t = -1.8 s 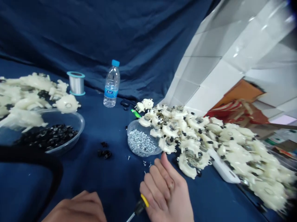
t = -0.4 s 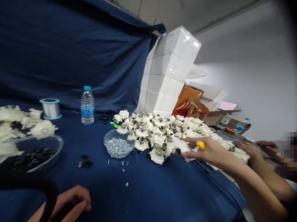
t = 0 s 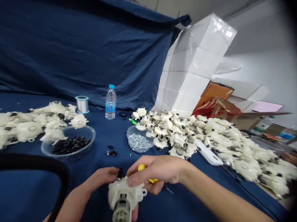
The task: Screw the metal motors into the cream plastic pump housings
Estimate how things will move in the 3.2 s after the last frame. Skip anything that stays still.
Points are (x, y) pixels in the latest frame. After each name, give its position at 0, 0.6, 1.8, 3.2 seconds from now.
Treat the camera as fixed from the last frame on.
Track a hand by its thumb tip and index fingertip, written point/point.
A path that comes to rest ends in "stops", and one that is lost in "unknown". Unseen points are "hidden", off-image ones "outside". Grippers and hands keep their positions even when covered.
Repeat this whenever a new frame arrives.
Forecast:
yellow-handled screwdriver: (147, 173) (154, 160) (131, 176) (122, 170)
cream pump housing with metal motor: (124, 197) (104, 183) (102, 182) (102, 185)
right hand: (124, 190)/(135, 191) (143, 168)/(140, 166) (123, 179)/(112, 180) (114, 185)/(113, 185)

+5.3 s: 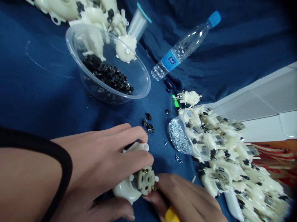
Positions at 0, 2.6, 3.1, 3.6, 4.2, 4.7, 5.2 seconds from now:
yellow-handled screwdriver: hidden (222, 200) (237, 184) (250, 182) (266, 213) hidden hidden
cream pump housing with metal motor: (135, 178) hidden hidden (140, 185) stops
small black plastic clip: hidden hidden hidden hidden (183, 147) (222, 204) (213, 210)

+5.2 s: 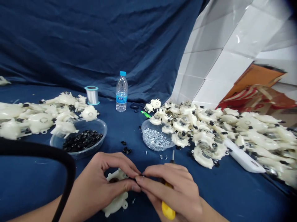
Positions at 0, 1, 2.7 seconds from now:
yellow-handled screwdriver: (168, 207) (149, 201) (145, 203)
cream pump housing with metal motor: (116, 194) (110, 189) (108, 187)
left hand: (142, 183)/(141, 182) (119, 198)/(123, 180) (116, 187)/(119, 187)
right hand: (148, 185)/(137, 181) (128, 190)/(122, 194) (133, 189)/(119, 192)

